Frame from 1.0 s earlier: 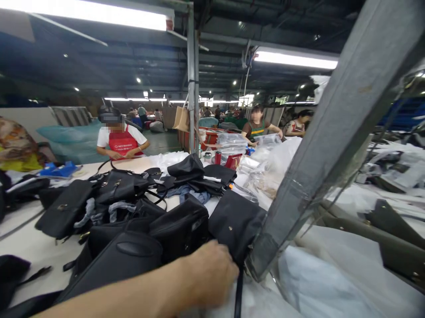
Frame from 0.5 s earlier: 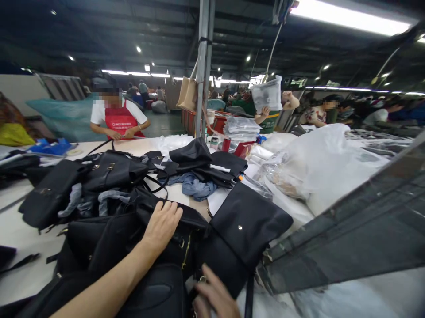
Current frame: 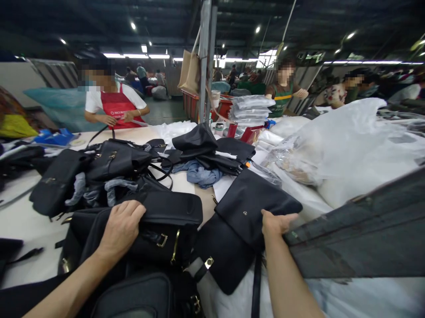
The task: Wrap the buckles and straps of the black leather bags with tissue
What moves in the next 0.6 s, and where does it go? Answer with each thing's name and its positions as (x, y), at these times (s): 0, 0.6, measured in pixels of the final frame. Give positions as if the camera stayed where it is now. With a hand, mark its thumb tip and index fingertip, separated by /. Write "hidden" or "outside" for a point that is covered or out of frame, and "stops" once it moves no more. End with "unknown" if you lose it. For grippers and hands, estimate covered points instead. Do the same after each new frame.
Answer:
black leather flap backpack with snap stud: (240, 225) (179, 196)
black leather bag with gold zipper: (158, 228) (138, 237)
right hand: (265, 205)/(295, 203) (160, 212)/(151, 190)

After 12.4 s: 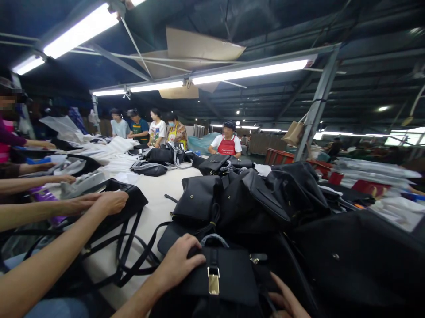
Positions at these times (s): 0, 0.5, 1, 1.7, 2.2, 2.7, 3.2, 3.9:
black leather backpack with gold clasp and wrapped handle: (212, 281) (218, 294) (215, 289) (221, 297) (226, 313) outside outside outside
left hand: (202, 258)/(202, 253) (209, 243)/(206, 240) (216, 243)/(213, 237) (224, 263)/(223, 272) (223, 246)/(228, 259) (217, 313)/(222, 308) outside outside

